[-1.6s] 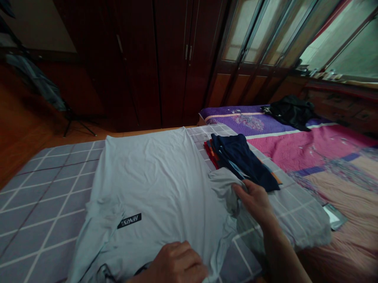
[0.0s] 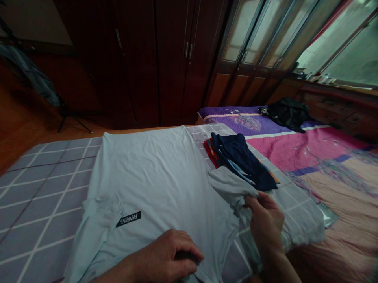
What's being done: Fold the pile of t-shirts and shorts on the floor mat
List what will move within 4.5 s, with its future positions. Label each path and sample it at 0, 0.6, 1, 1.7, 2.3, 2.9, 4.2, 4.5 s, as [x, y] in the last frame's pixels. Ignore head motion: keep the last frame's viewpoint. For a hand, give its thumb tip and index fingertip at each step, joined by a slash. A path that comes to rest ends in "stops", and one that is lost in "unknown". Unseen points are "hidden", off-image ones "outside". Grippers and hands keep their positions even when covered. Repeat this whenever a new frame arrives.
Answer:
light blue t-shirt: [154, 195] [154, 194] [156, 196] [157, 193] [154, 192] [154, 192] [163, 191] [162, 188]
left hand: [193, 271]/[207, 268] [188, 229]/[195, 230] [203, 181]/[200, 177] [205, 179]/[205, 168] [205, 180]/[207, 170] [200, 180]/[211, 170] [137, 174]/[142, 162] [59, 234]/[70, 223]
right hand: [245, 195]/[248, 192] [225, 227]/[217, 212] [241, 223]/[237, 222] [242, 214]/[240, 211] [244, 217]/[243, 216] [247, 221]/[244, 220] [193, 218]/[189, 189] [149, 268]/[133, 228]

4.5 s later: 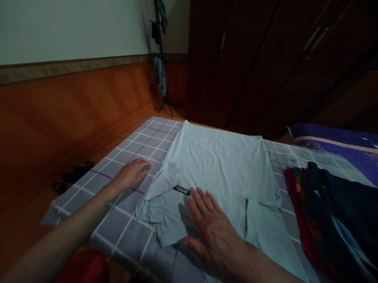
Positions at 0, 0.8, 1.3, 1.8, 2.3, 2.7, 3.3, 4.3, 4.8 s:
left hand: [150, 172]/[155, 169] [136, 168]/[135, 170] [111, 164]/[108, 164] [135, 177]/[129, 172] [124, 169]/[123, 173] [146, 160]/[142, 162] [123, 177]/[121, 177] [120, 175]/[117, 177] [123, 176]/[117, 179]
right hand: [186, 238]/[186, 199] [155, 247]/[154, 212] [153, 279]/[143, 234] [158, 246]/[154, 245] [155, 245]/[151, 246] [156, 247]/[154, 253] [158, 245]/[153, 247] [155, 247]/[150, 252] [155, 256]/[149, 250]

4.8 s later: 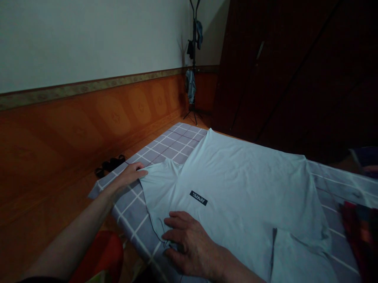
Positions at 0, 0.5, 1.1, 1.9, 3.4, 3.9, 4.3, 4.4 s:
light blue t-shirt: [240, 203] [240, 204] [240, 205] [241, 204] [235, 207] [232, 207] stops
left hand: [149, 171]/[144, 173] [183, 210]/[183, 208] [186, 174]/[192, 172] [170, 194]/[176, 177] [160, 243]/[181, 237] [161, 239]/[171, 246] [154, 235]/[168, 236] [154, 229]/[173, 230]
right hand: [168, 255]/[163, 246] [207, 190]/[204, 187] [171, 238]/[171, 228] [185, 218]/[182, 221] outside outside outside outside

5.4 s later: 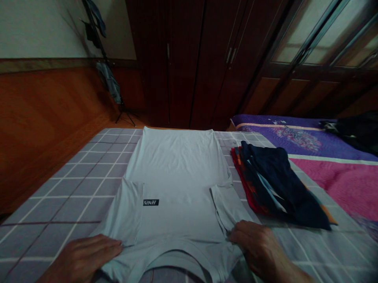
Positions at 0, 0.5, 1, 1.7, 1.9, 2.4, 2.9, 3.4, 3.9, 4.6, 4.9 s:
light blue t-shirt: [178, 190] [178, 190] [177, 191] [180, 171] [179, 171] [181, 169] stops

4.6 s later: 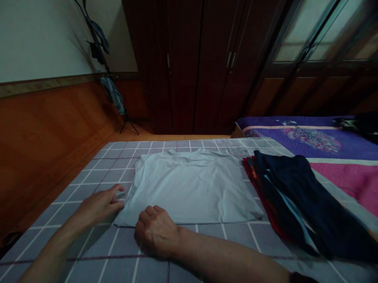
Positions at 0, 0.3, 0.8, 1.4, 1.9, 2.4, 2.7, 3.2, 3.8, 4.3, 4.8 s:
left hand: [125, 203]/[129, 194] [166, 209]/[167, 214] [202, 229]/[207, 223] [200, 226]/[201, 227] [181, 199]/[181, 182] [186, 207]/[186, 185] [187, 207]/[186, 184] unknown
right hand: [138, 235]/[142, 233] [171, 228]/[172, 226] [253, 206]/[251, 195] [253, 207]/[249, 197] [220, 194]/[222, 180] [188, 169]/[190, 166] [186, 156]/[188, 153] [187, 151]/[189, 151] [176, 158]/[180, 148] [181, 154]/[187, 145] [197, 162]/[201, 153]

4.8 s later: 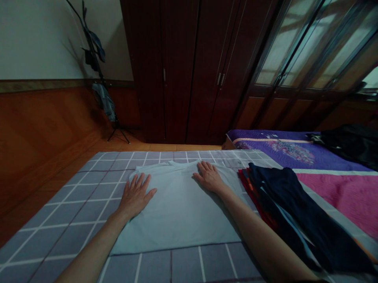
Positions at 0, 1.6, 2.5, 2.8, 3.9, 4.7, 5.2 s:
light blue t-shirt: [182, 203] [184, 199] [158, 201] [158, 201] [155, 202] [157, 201] [159, 201]
left hand: [154, 189]/[149, 176] [123, 177]/[123, 172] [140, 180]/[136, 172] [133, 182]/[134, 173] [144, 184]/[145, 175] [155, 193]/[156, 178] [178, 202]/[181, 183]
right hand: [195, 175]/[198, 165] [242, 209]/[243, 207] [124, 237]/[115, 227] [127, 242]/[113, 225] outside/[139, 256] outside/[144, 262] outside/[142, 253]

